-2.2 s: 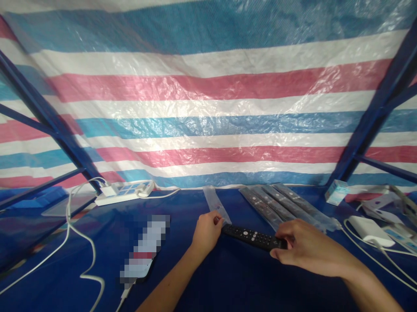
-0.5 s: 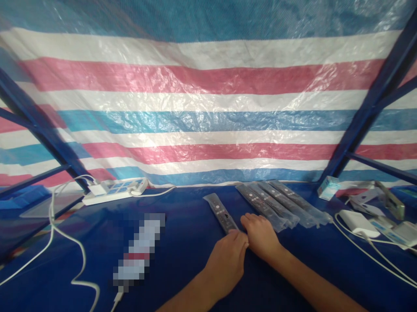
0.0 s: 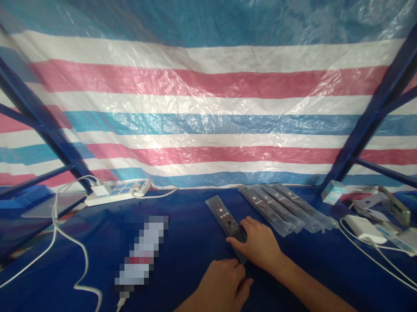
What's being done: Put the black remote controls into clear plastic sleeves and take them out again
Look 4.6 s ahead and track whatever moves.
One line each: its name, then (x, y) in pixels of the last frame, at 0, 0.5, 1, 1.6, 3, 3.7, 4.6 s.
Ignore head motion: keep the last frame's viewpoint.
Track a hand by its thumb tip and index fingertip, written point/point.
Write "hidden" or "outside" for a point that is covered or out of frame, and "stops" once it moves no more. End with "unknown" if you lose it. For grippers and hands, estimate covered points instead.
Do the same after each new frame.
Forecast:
black remote control: (227, 222) (249, 206) (251, 208) (251, 208) (228, 229) (225, 233) (232, 226)
clear plastic sleeve: (227, 223) (249, 207) (252, 209) (252, 209) (226, 227) (230, 238) (231, 223)
left hand: (247, 280)/(241, 288) (247, 278)/(242, 287) (246, 279)/(242, 285) (247, 279)/(243, 286) (217, 226)/(217, 220) (196, 212)/(200, 214) (208, 185)/(208, 190)
right hand: (231, 234)/(241, 231) (252, 215)/(260, 217) (242, 237)/(247, 241) (243, 238)/(246, 239) (245, 252)/(246, 262) (245, 226)/(255, 241) (255, 216)/(262, 232)

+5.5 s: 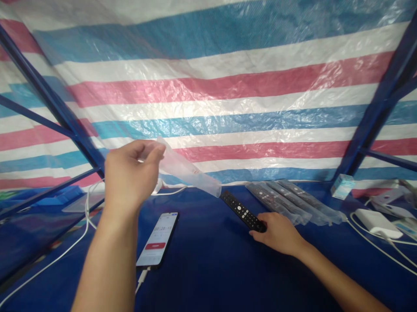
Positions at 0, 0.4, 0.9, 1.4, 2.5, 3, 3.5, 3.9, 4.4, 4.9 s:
black remote control: (243, 212) (235, 222) (219, 229) stops
clear plastic sleeve: (189, 171) (215, 247) (208, 243) stops
black remote control: (269, 201) (269, 201) (269, 201) (250, 206) (243, 215) (247, 205) (248, 209) (249, 212) (228, 219) (232, 221)
clear plastic sleeve: (272, 203) (272, 203) (272, 203) (249, 204) (246, 215) (247, 196) (243, 177) (224, 205) (215, 228) (222, 230)
black remote control: (283, 200) (283, 200) (283, 200) (283, 200) (283, 200) (283, 200) (283, 200) (283, 200) (283, 200) (273, 200)
clear plastic sleeve: (286, 203) (286, 203) (286, 203) (286, 203) (286, 203) (286, 203) (286, 203) (286, 203) (286, 203) (271, 198)
left hand: (163, 147)/(162, 153) (198, 207)/(198, 213) (190, 204)/(187, 200) (218, 199)/(218, 198) (223, 191)/(226, 195) (227, 164)/(228, 167) (219, 145)/(220, 148) (192, 174)/(190, 182) (193, 199)/(196, 200) (212, 196)/(212, 197)
right hand: (252, 230)/(260, 232) (245, 235)/(251, 236) (255, 212)/(262, 211) (257, 227)/(257, 235) (257, 212)/(266, 225) (261, 207)/(268, 216) (253, 227)/(258, 226) (259, 225)/(264, 227) (246, 221)/(250, 217) (277, 213)/(275, 218)

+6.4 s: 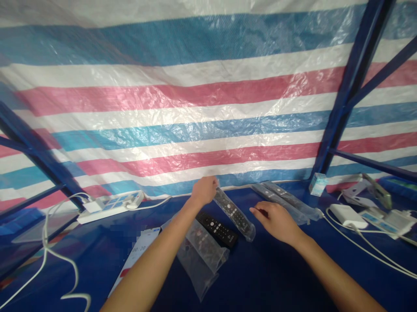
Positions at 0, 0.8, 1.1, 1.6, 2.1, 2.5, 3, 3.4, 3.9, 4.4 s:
black remote control: (234, 213) (239, 214) (234, 223) stops
clear plastic sleeve: (235, 214) (193, 168) (210, 228) (212, 229) (225, 227) stops
black remote control: (278, 201) (278, 201) (278, 201) (278, 201) (263, 204) (252, 205) (250, 210) (248, 208) (248, 207) (249, 200)
clear plastic sleeve: (281, 203) (281, 203) (281, 203) (281, 203) (265, 204) (253, 204) (252, 213) (250, 210) (250, 208) (241, 191)
left hand: (213, 181)/(215, 183) (168, 142)/(169, 150) (189, 198)/(188, 206) (192, 205)/(189, 200) (197, 209)/(197, 209) (210, 202)/(211, 204) (227, 195)/(227, 198) (223, 195)/(225, 196) (223, 190)/(225, 190) (224, 163)/(226, 167)
right hand: (251, 207)/(259, 220) (248, 230)/(253, 229) (245, 230)/(250, 230) (263, 211)/(266, 207) unknown

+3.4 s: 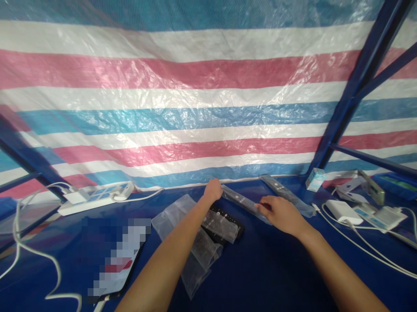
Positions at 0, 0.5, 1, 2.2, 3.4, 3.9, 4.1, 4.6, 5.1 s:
black remote control: (244, 203) (244, 202) (246, 195) (240, 209) (238, 215) stops
clear plastic sleeve: (246, 204) (246, 203) (240, 186) (222, 218) (234, 212) stops
black remote control: (285, 193) (285, 193) (285, 193) (285, 193) (258, 196) (258, 201) (259, 202) (258, 200) (263, 197)
clear plastic sleeve: (289, 196) (289, 196) (289, 196) (289, 196) (257, 195) (261, 204) (262, 205) (261, 202) (253, 184)
left hand: (218, 188)/(220, 189) (218, 183)/(220, 183) (221, 155)/(222, 159) (196, 188)/(197, 194) (224, 187)/(224, 187) (236, 183)/(236, 186) (234, 184)/(235, 186) (236, 182)/(236, 182) (240, 154)/(241, 158)
right hand: (256, 204)/(261, 211) (259, 200)/(262, 208) (256, 205)/(262, 204) (248, 220)/(254, 216) (270, 213)/(270, 219) (266, 200)/(274, 210) (268, 196)/(274, 206) (270, 194)/(275, 204) (270, 197)/(277, 198)

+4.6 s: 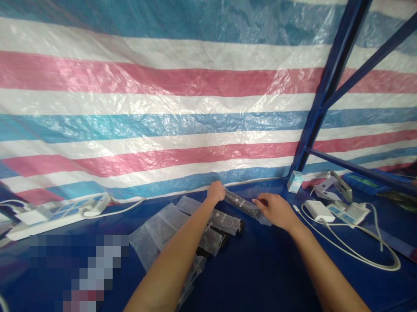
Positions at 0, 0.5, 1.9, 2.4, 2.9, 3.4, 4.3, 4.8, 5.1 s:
black remote control: (244, 205) (247, 202) (235, 209) (235, 211) (235, 211) (237, 211) (255, 212) (272, 205) (274, 216)
clear plastic sleeve: (246, 207) (237, 190) (221, 195) (224, 206) (224, 206) (224, 206) (222, 198) (221, 193) (219, 192)
left hand: (222, 188)/(222, 188) (224, 161)/(225, 164) (199, 180)/(196, 185) (195, 205)/(195, 202) (178, 220)/(181, 222) (202, 219)/(202, 221) unknown
right hand: (254, 199)/(259, 208) (254, 202)/(261, 202) (246, 219)/(248, 215) (260, 223)/(256, 209) (255, 227)/(254, 215) (250, 226)/(252, 219) (253, 219)/(257, 218) (288, 215)/(292, 221) (296, 226)/(298, 230)

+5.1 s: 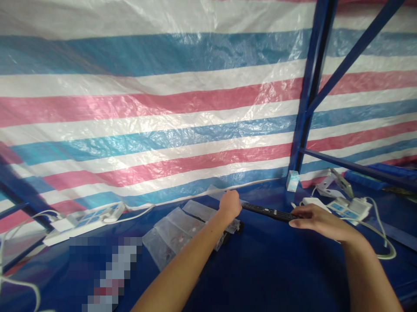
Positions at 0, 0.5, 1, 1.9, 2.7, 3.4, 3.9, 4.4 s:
black remote control: (211, 218) (211, 218) (211, 218) (211, 218) (211, 218) (211, 218) (229, 224) (249, 208)
clear plastic sleeve: (202, 212) (202, 212) (202, 212) (202, 212) (202, 212) (202, 212) (201, 214) (215, 199)
black remote control: (268, 212) (265, 215) (261, 212) (246, 207) (242, 206) (265, 195) stops
clear plastic sleeve: (220, 194) (219, 195) (217, 197) (231, 199) (240, 204) (264, 195) (268, 198) (268, 198)
left hand: (237, 204)/(237, 203) (238, 207)/(239, 207) (240, 209)/(242, 208) (256, 216)/(258, 217) (232, 242)/(235, 245) (230, 238)/(232, 237) (226, 228)/(230, 227) (224, 210)/(229, 209)
right hand: (288, 220)/(292, 224) (279, 221)/(282, 223) (267, 220)/(273, 223) (261, 219)/(265, 220) (247, 214)/(256, 213) (264, 199)/(272, 198) (235, 234)/(239, 225) (259, 217)/(267, 219)

